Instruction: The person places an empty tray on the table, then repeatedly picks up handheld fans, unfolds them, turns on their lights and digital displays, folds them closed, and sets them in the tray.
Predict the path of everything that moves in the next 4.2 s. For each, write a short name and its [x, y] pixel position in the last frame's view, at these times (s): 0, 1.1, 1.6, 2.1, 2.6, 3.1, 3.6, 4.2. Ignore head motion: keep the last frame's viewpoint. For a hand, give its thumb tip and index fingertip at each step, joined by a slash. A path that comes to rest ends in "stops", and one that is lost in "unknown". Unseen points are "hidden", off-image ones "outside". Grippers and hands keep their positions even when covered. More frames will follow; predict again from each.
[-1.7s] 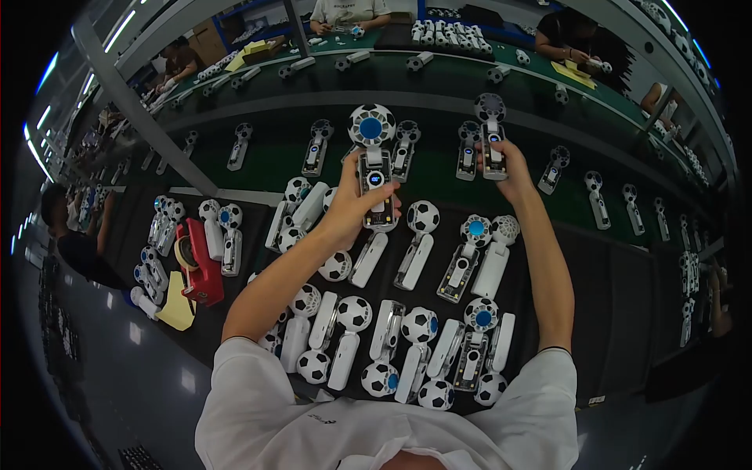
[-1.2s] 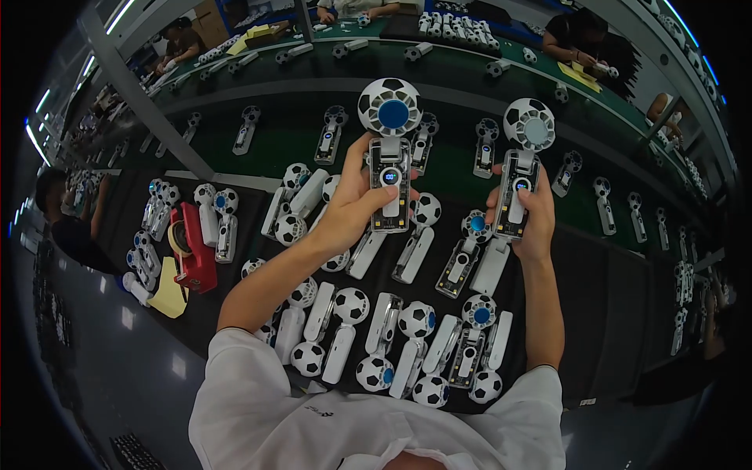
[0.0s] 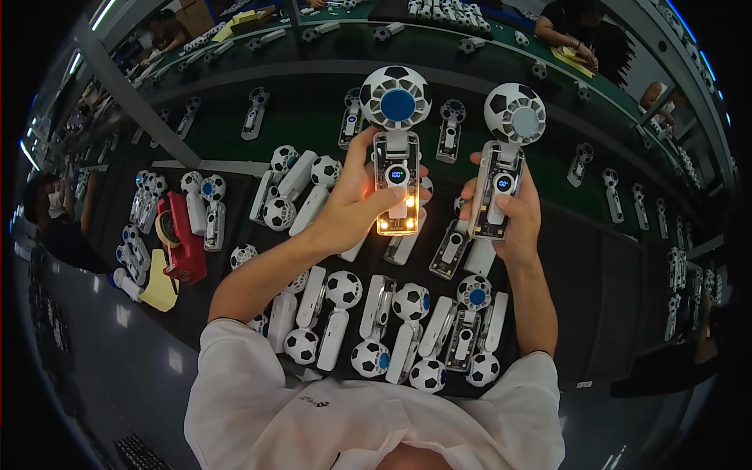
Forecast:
soccer-ball fan, blue cap: [396, 149] [126, 227] [307, 99] [358, 109] [385, 125] stops
soccer-ball fan, grey cap: [504, 161] hidden [544, 134] [454, 123] stops
pair of soccer-ball fans: hidden [451, 139] [451, 139] [451, 139] [503, 131] [516, 149] [521, 221] [491, 225]
left hand: [399, 186]/[386, 126] [110, 212]/[105, 181] [336, 91]/[328, 86] [369, 111]/[342, 89] [425, 138]/[422, 117] [493, 239]/[504, 197] [464, 237]/[481, 200] [439, 204]/[439, 186]
right hand: [498, 195]/[487, 150] [694, 289]/[700, 262] [537, 117]/[534, 117] [448, 109]/[461, 106] [471, 134]/[498, 139] [489, 145]/[511, 147] [497, 229]/[520, 221] [506, 219]/[518, 199]

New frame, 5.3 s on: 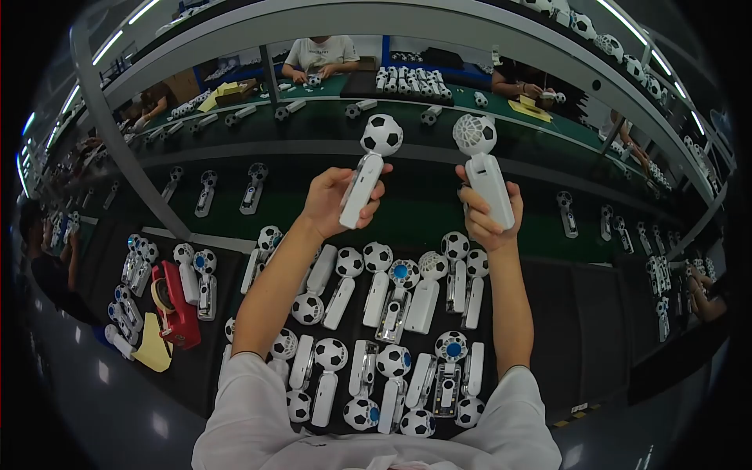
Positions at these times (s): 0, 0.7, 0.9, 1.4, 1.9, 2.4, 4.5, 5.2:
soccer-ball fan, blue cap: [484, 172] [480, 195] [480, 197] [475, 196] [475, 196] [471, 196] [587, 261] [505, 198]
soccer-ball fan, blue cap: [369, 170] [392, 180] [398, 184] [396, 184] [395, 186] [403, 189] [298, 233] [342, 189]
left hand: [352, 176]/[387, 168] [395, 218]/[379, 160] [399, 219]/[384, 164] [396, 222]/[384, 167] [399, 223]/[384, 169] [400, 217]/[390, 176] [235, 208]/[259, 200] [336, 175]/[329, 169]
right hand: [511, 189]/[458, 170] [474, 229]/[478, 179] [475, 232]/[477, 179] [472, 231]/[472, 180] [471, 229]/[472, 180] [468, 227]/[468, 181] [609, 248]/[603, 230] [500, 179]/[499, 178]

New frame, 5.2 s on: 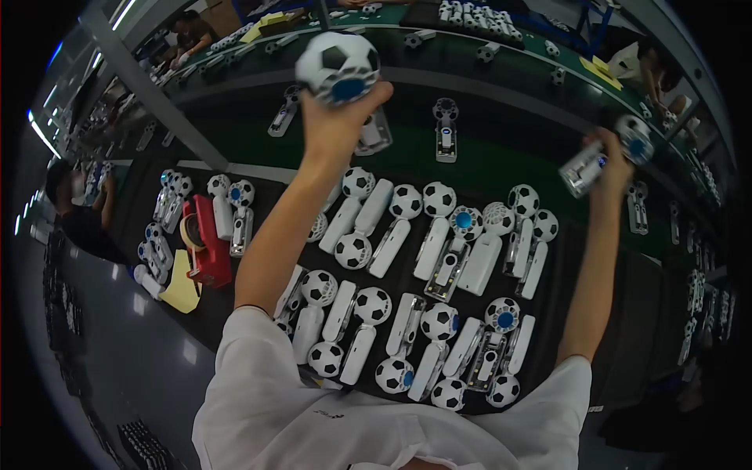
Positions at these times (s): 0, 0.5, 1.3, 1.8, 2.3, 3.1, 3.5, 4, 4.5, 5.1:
soccer-ball fan, blue cap: [605, 156] [539, 153] [619, 200] stops
soccer-ball fan, blue cap: [349, 92] [442, 122] [514, 159] stops
soccer-ball fan, blue cap: [374, 136] [374, 136] [411, 129] [460, 89] [593, 120] [477, 180] [417, 174] [363, 162] [398, 140] [425, 142]
soccer-ball fan, blue cap: [445, 129] [445, 129] [524, 143] [656, 158] hidden [582, 214] [544, 193] [483, 190] [471, 195] [492, 211]
left hand: [387, 87]/[377, 79] [440, 121]/[410, 104] [409, 141]/[388, 129] [382, 77]/[420, 91] [404, 101]/[457, 81] [446, 147]/[444, 108] [431, 131]/[446, 115] [419, 129]/[438, 107] [444, 177]/[422, 89] [450, 197]/[432, 96]
right hand: [602, 130]/[600, 128] [514, 146]/[528, 145] [479, 151]/[495, 142] [571, 124]/[538, 105] [636, 164]/[585, 114] [575, 171]/[549, 144] [580, 163]/[553, 141] [563, 197]/[552, 133] [546, 216]/[555, 132] [546, 219]/[558, 131]

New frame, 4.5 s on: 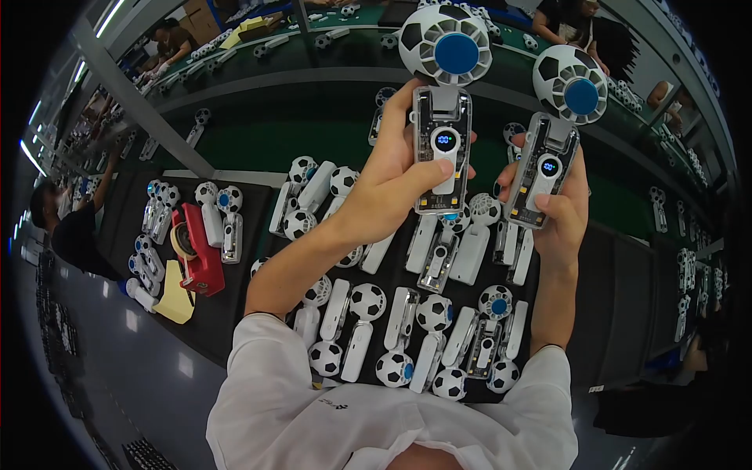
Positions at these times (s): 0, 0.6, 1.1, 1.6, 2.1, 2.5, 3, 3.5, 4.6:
soccer-ball fan, blue cap: [443, 109] [449, 116] [459, 124] [577, 203] [587, 236] [566, 247] stops
soccer-ball fan, blue cap: [555, 135] [554, 135] [581, 138] [702, 284] [644, 299] [636, 299] [623, 295] [623, 294] [614, 198]
soccer-ball fan, blue cap: [381, 114] [381, 114] [381, 114] [381, 114] [381, 114] [381, 114] [381, 114] [381, 114] [488, 123]
left hand: [447, 163]/[421, 81] [453, 182]/[430, 88] [463, 193]/[444, 94] [561, 242]/[571, 176] [589, 246]/[579, 212] [572, 257]/[581, 232] [574, 263]/[573, 231] [588, 209]/[573, 192] [492, 196]/[470, 85]
right hand: [542, 198]/[544, 122] [542, 201]/[546, 121] [570, 204]/[577, 120] [682, 314]/[697, 267] [629, 323]/[642, 288] [623, 322]/[636, 288] [612, 316]/[624, 285] [613, 315]/[623, 285] [598, 247]/[605, 176]

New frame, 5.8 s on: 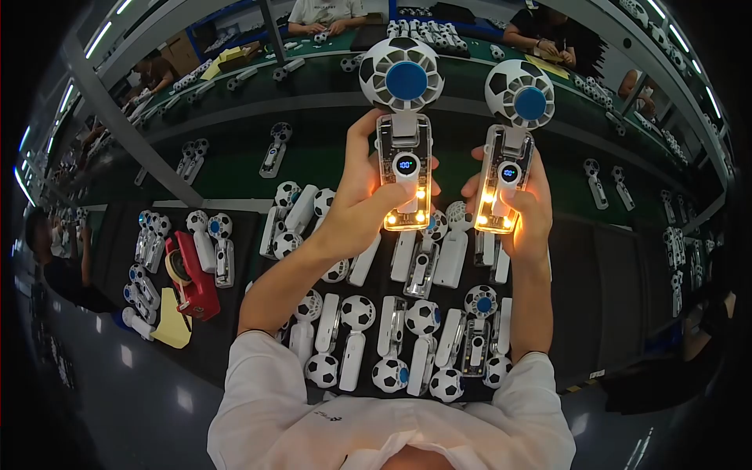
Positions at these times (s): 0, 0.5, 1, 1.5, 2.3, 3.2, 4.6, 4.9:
soccer-ball fan, blue cap: [509, 146] [514, 148] [518, 173] [653, 238] [501, 140] [577, 176] stops
soccer-ball fan, blue cap: [403, 134] [412, 147] [412, 182] [183, 209] [402, 134] [471, 154] stops
soccer-ball fan, blue cap: [275, 149] [275, 149] [275, 149] [275, 149] [275, 149] [328, 143] [560, 98] [531, 122]
soccer-ball fan, blue cap: [196, 161] [196, 161] [196, 161] [196, 161] [196, 161] [217, 155] [368, 100] [384, 109]
left hand: [410, 185]/[386, 110] [417, 183]/[397, 112] [411, 182]/[419, 136] [192, 176]/[193, 164] [398, 128]/[388, 127] [256, 164]/[238, 156] [408, 128]/[381, 88] [401, 158]/[376, 85]
right hand: [506, 191]/[499, 135] [511, 193]/[505, 135] [528, 188]/[502, 158] [666, 222]/[660, 194] [489, 133]/[491, 138] [339, 163]/[369, 145] [514, 148]/[506, 108] [528, 174]/[513, 113]

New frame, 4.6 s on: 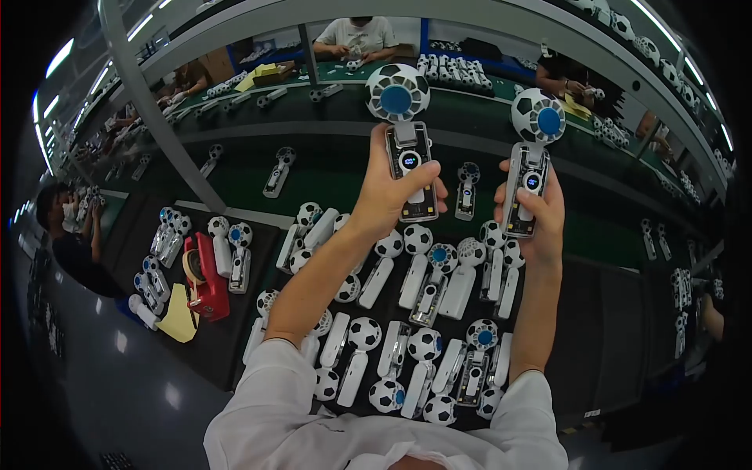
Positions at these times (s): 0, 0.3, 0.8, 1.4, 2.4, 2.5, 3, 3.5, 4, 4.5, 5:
soccer-ball fan, blue cap: [531, 162] [533, 169] [534, 174] [495, 176] [512, 205] [529, 210] [671, 285] [593, 201] [489, 191] [495, 197] hidden
soccer-ball fan, blue cap: [407, 141] [415, 150] [438, 160] [416, 168] [378, 184] [378, 208] [80, 294] [295, 160] [353, 165] [369, 172] [369, 172]
soccer-ball fan, blue cap: [278, 172] [278, 172] [278, 172] [278, 172] [278, 172] [278, 172] [278, 172] [278, 172] [278, 172] [397, 165] [444, 158]
left hand: [433, 167]/[412, 128] [425, 192]/[408, 125] [434, 203]/[421, 132] [438, 206]/[425, 137] [445, 198]/[412, 148] [435, 195]/[415, 155] [92, 235]/[96, 214] [316, 146]/[310, 134] [359, 172]/[334, 156] [411, 185]/[393, 172] [463, 208]/[442, 140]
right hand: [523, 190]/[520, 154] [534, 215]/[526, 159] [527, 209]/[523, 161] [512, 208]/[505, 165] [531, 205]/[516, 179] [532, 195]/[537, 174] [690, 289]/[691, 268] [598, 177]/[597, 174] [479, 188]/[487, 188] [506, 168]/[513, 162] [462, 200]/[473, 165]

